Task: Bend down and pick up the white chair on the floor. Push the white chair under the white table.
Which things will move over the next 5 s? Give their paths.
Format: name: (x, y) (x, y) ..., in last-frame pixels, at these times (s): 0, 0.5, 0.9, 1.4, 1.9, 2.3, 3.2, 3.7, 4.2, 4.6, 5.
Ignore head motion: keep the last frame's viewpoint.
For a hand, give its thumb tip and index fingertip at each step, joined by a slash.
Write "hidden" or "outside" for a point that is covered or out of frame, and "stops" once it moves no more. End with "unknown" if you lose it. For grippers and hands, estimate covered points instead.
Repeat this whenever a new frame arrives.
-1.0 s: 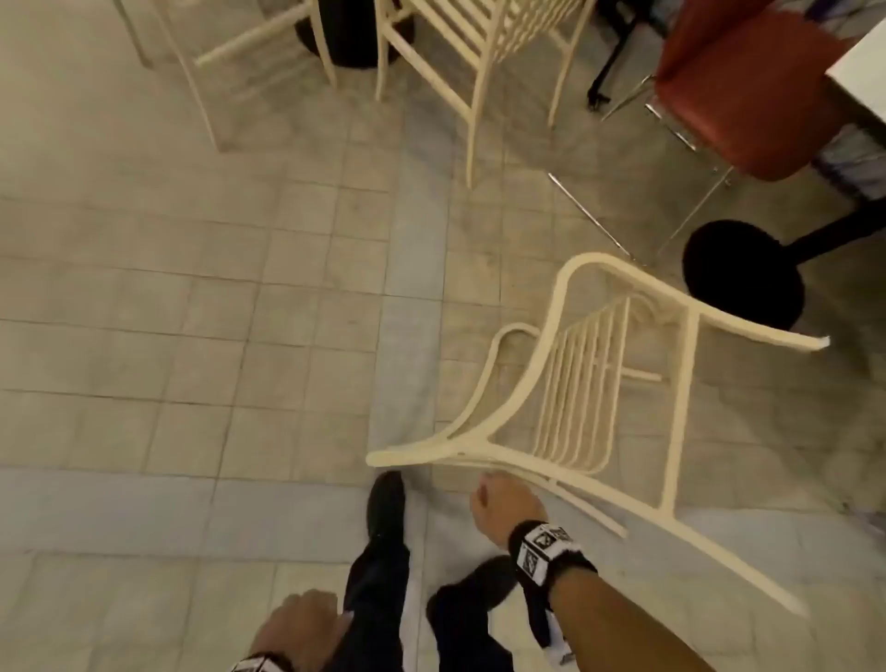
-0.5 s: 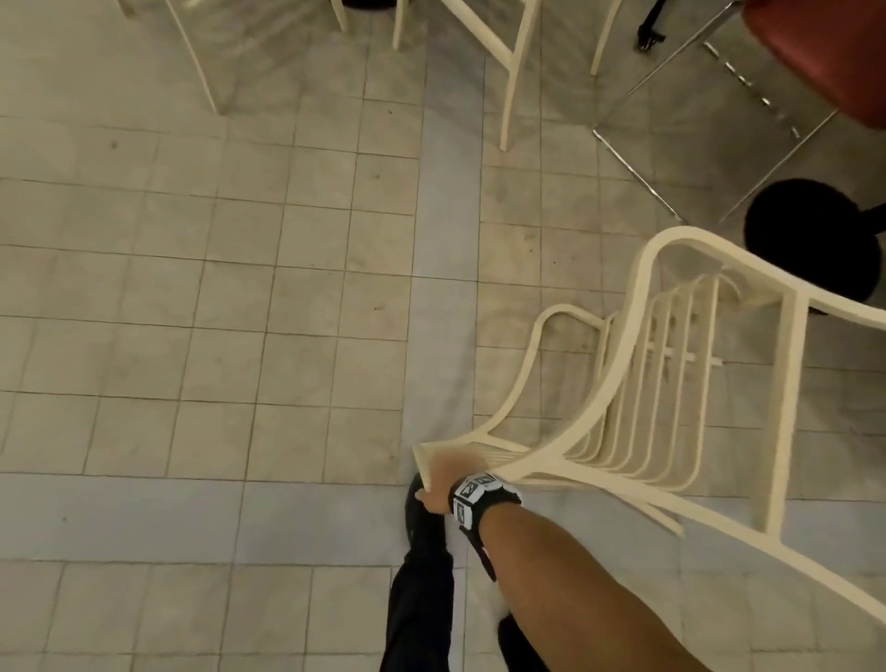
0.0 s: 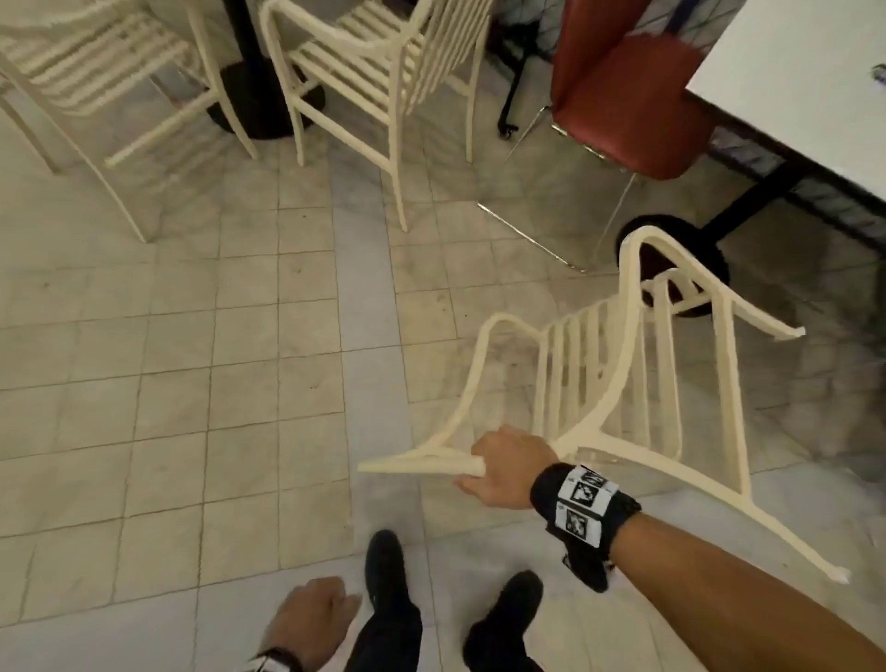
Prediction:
white slatted armchair: (731, 441) (853, 449) outside (850, 493) (875, 480) (872, 433) (855, 302) (842, 299) (856, 256) (882, 244) (858, 237)

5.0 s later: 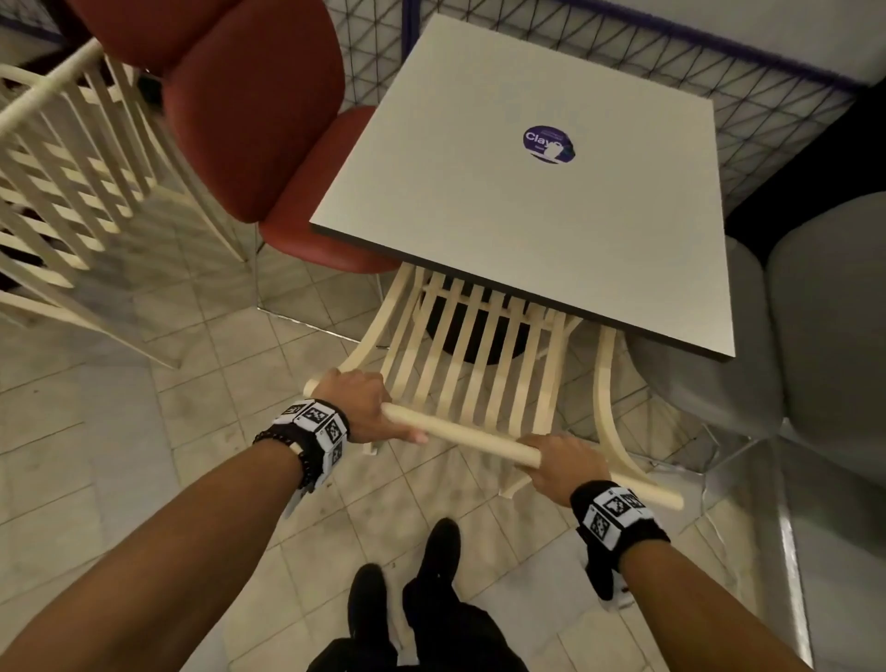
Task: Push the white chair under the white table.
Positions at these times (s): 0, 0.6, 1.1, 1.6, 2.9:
white slatted armchair: (468, 374) (470, 389) (473, 384) (487, 371) (490, 377)
left hand: (428, 436)/(375, 424) (399, 461)/(357, 438) (379, 451)/(353, 434) (408, 420)/(379, 400) (403, 423)/(376, 406)
right hand: (520, 464)/(516, 452) (585, 519)/(580, 502) (581, 521)/(571, 503) (596, 480)/(592, 470) (595, 487)/(594, 478)

